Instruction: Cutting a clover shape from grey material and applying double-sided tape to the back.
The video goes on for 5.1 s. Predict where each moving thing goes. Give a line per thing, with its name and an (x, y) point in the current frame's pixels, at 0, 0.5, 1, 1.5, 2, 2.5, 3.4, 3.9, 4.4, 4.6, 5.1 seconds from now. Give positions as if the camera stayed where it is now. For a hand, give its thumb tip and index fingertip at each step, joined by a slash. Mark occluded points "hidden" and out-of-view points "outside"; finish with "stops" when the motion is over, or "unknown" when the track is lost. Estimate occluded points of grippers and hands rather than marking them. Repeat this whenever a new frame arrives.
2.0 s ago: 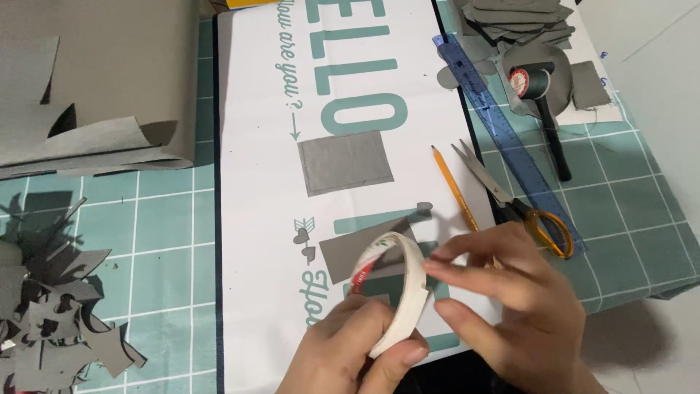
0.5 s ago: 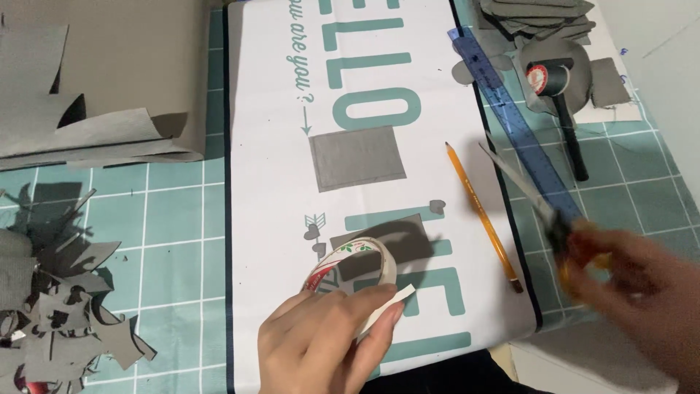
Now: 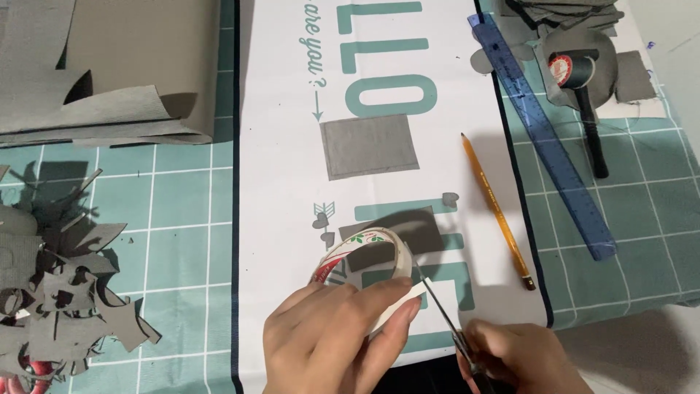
roll of double-sided tape: (361, 274) (359, 271) (357, 271) (357, 272) (304, 257) (233, 241) stops
orange-handled scissors: (459, 337) (456, 334) (456, 332) (457, 331) (480, 309) (464, 293) (451, 311) (633, 326) (547, 308) (552, 285) (561, 271)
small snippet of white tape: hidden hidden hidden hidden (433, 238) (418, 251) (387, 282) (453, 281) (441, 298) (436, 291) (439, 287)
left hand: (413, 298)/(403, 289) (410, 295)/(401, 284) (410, 293)/(400, 282) (409, 293)/(398, 282) (333, 267)/(317, 241) (307, 256)/(279, 209) (390, 293)/(387, 284) (428, 292)/(453, 284) (417, 298)/(440, 291) (395, 279)/(409, 261) (326, 223)/(308, 216)
right hand: (476, 372)/(477, 378) outside/(477, 369) (448, 389)/(487, 374) (448, 378)/(480, 376) (464, 355)/(495, 348) (469, 332)/(497, 303) (486, 351)/(494, 305) (479, 289)/(526, 312) (447, 305)/(490, 304) (444, 299)/(489, 306) (444, 294)/(507, 309)

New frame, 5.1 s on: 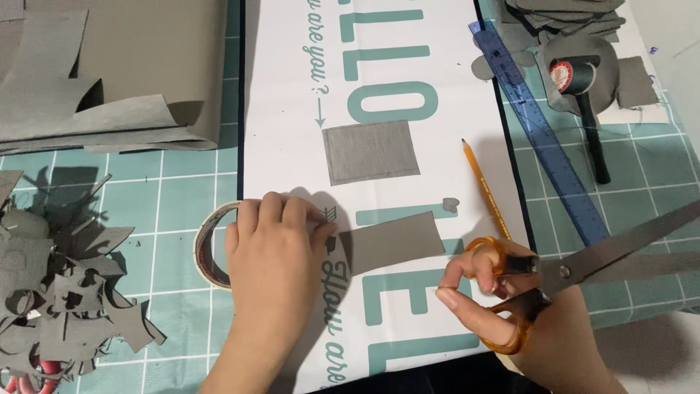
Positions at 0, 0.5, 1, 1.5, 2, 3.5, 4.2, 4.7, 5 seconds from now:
roll of double-sided tape: (238, 245) (238, 245) (238, 245) (238, 245) (238, 245) (250, 226) (341, 256) stops
orange-handled scissors: (558, 274) (581, 256) (573, 234) (541, 241) (513, 231) (505, 259) (440, 311) (445, 314) (445, 313)
small snippet of white tape: (439, 289) hidden hidden hidden hidden (337, 224) stops
left hand: (327, 225)/(310, 219) (369, 256)/(369, 257) (388, 356)/outside (402, 371)/(441, 388) (365, 354)/outside (281, 251)/(270, 247) (352, 291)/(348, 282) stops
right hand: (443, 296)/(504, 310) (452, 301)/(504, 306) (517, 334)/(521, 347) (456, 286)/(453, 302) (473, 325)/(497, 320) (447, 327)/(482, 323) (433, 360)/(481, 349) (434, 355)/(485, 351) (435, 360)/(487, 349)

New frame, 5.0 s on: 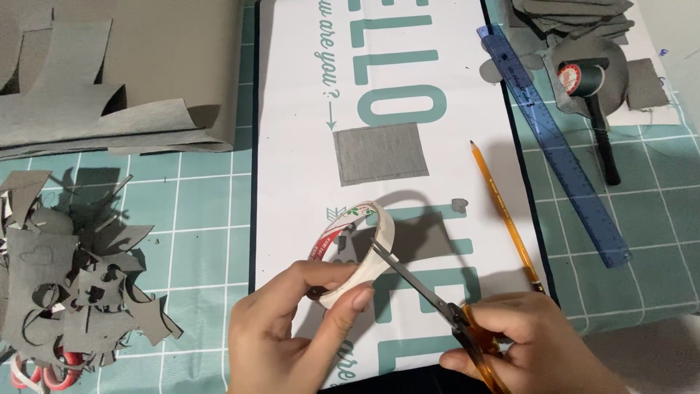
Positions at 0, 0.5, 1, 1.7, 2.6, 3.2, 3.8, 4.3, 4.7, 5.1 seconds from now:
roll of double-sided tape: (351, 253) (339, 253) (238, 232) stops
orange-handled scissors: (453, 314) (456, 304) (448, 297) (427, 313) (457, 275) (560, 242) (666, 310) (578, 351) (618, 313) (601, 331)
small grey heart cutout: (340, 241) (340, 241) (340, 241) hidden (335, 239) (430, 312) (447, 305) (436, 280) (433, 271) (430, 270)
small snippet of white tape: hidden (401, 238) (390, 252) (361, 280) hidden hidden (447, 304) (436, 281) hidden hidden
left hand: (362, 290)/(356, 281) (353, 288)/(349, 279) (285, 238)/(271, 217) (360, 283)/(358, 270) (333, 254)/(333, 210) (437, 346)/(459, 322) (440, 309)/(453, 300) (428, 287)/(435, 286) (423, 286)/(413, 250) (428, 287)/(424, 250)
right hand: (443, 361)/(495, 350) (442, 348)/(490, 341) (444, 333)/(509, 328) (435, 348)/(489, 333) (447, 317)/(500, 319) (456, 311)/(480, 307) (481, 288)/(502, 292) (465, 279)/(512, 314) (451, 278)/(494, 297) (555, 316)/(504, 292)

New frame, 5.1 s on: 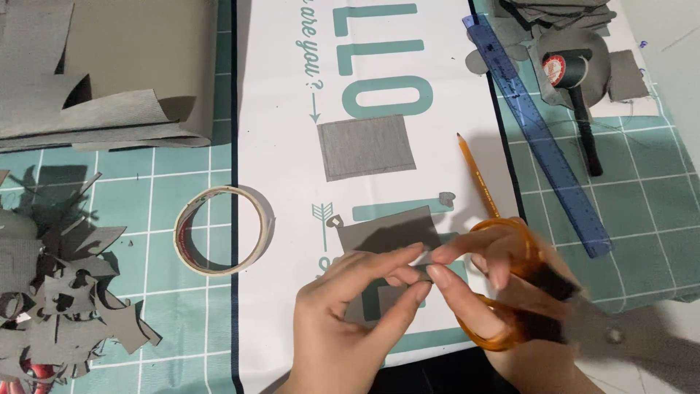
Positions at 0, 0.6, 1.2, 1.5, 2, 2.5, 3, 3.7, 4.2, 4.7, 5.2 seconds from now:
roll of double-sided tape: (221, 231) (221, 231) (221, 231) (221, 231) (221, 231) (221, 231) (221, 231) (221, 231) (221, 231) (223, 231) (240, 213)
orange-handled scissors: (596, 326) (560, 323) (605, 277) (582, 255) (581, 265) (577, 262) (566, 258) (553, 217) (476, 185) (484, 187) (448, 212)
small grey heart cutout: (424, 268) (427, 277) (416, 273) (420, 274) (419, 276) (419, 280) (411, 280) (326, 230) stops
small grey heart cutout: (446, 199) (446, 199) (446, 199) (446, 199) (446, 199) (446, 199) (446, 199) (446, 199) (451, 200) (445, 207) (421, 231)
left hand: (423, 286)/(418, 249) (427, 289)/(427, 258) (410, 280)/(389, 226) (410, 283)/(389, 229) (410, 284)/(391, 231) (409, 284)/(398, 240) (410, 288)/(386, 228) (320, 237)/(321, 228) (300, 224)/(299, 219) (259, 238)/(242, 225) (269, 253)/(264, 249)
right hand: (551, 312)/(499, 289) (441, 268)/(473, 277) (453, 263)/(490, 283) (436, 277)/(477, 293) (431, 283)/(477, 297) (433, 285)/(477, 294) (419, 285)/(440, 287) (470, 234)/(514, 248) (449, 210)/(462, 198) (445, 216)/(466, 213) (412, 256)/(428, 227)

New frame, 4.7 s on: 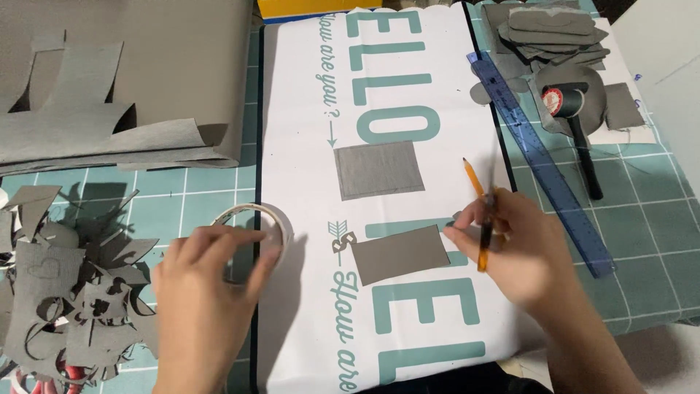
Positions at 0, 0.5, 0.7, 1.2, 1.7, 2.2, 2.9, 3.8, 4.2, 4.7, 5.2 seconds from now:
roll of double-sided tape: (247, 244) (265, 228) (317, 237) (343, 255) (346, 257) (343, 256) (293, 240) (234, 242) stops
orange-handled scissors: (487, 208) (453, 230) (436, 304) (440, 318) (445, 319) (445, 320) (473, 297) (452, 305) (505, 290) (550, 318) (556, 299)
small grey heart cutout: (450, 225) (427, 246) (417, 256) (417, 256) (417, 256) (417, 256) (417, 256) hidden hidden hidden hidden
small snippet of white tape: hidden hidden hidden hidden hidden hidden (432, 230) (390, 283) (394, 279) (442, 293) (456, 284)
left hand: (279, 251)/(263, 239) (289, 264)/(284, 261) (317, 279)/(318, 272) (349, 305)/(348, 297) (352, 308)/(351, 296) (348, 307)/(349, 293) (307, 285)/(303, 271) (378, 283)/(382, 275) (384, 287)/(392, 278) (418, 302)/(440, 291) (410, 272)/(418, 261)
right hand: (451, 235)/(470, 232) (419, 271)/(435, 244) (412, 342)/(437, 325) (426, 346)/(471, 340) (430, 347)/(466, 341) (430, 351)/(475, 345) (448, 326)/(501, 337) (499, 323)/(507, 309) (471, 303)/(498, 305) (447, 300)/(490, 312) (465, 288)/(505, 298)

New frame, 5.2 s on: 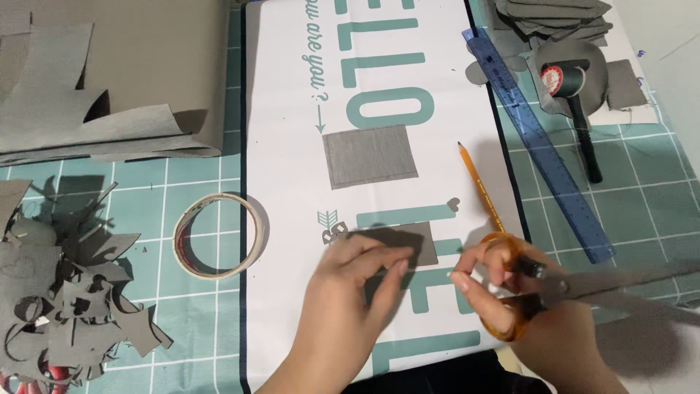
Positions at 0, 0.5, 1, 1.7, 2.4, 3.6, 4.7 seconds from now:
orange-handled scissors: (556, 288) (561, 275) (552, 265) (540, 276) (541, 255) (462, 210) (452, 230)
small grey heart cutout: hidden hidden (445, 278) (442, 293) (434, 292) (396, 266) (396, 266)
small grey heart cutout: (453, 204) (453, 204) (453, 204) (453, 204) (453, 204) hidden (413, 238)
small snippet of white tape: (452, 274) (458, 267) (447, 278) (442, 285) (437, 292) hidden hidden
left hand: (403, 264)/(412, 252) (385, 259)/(399, 263) (437, 275)/(429, 288) (439, 283)/(440, 290) (432, 283)/(430, 289) (328, 246)/(339, 238) (341, 256)/(345, 248)
right hand: (460, 278)/(502, 288) (470, 271)/(511, 280) (458, 281)/(505, 286) (452, 293)/(494, 298) (442, 292)/(454, 298) (490, 231)/(483, 214) (424, 246)/(429, 248)

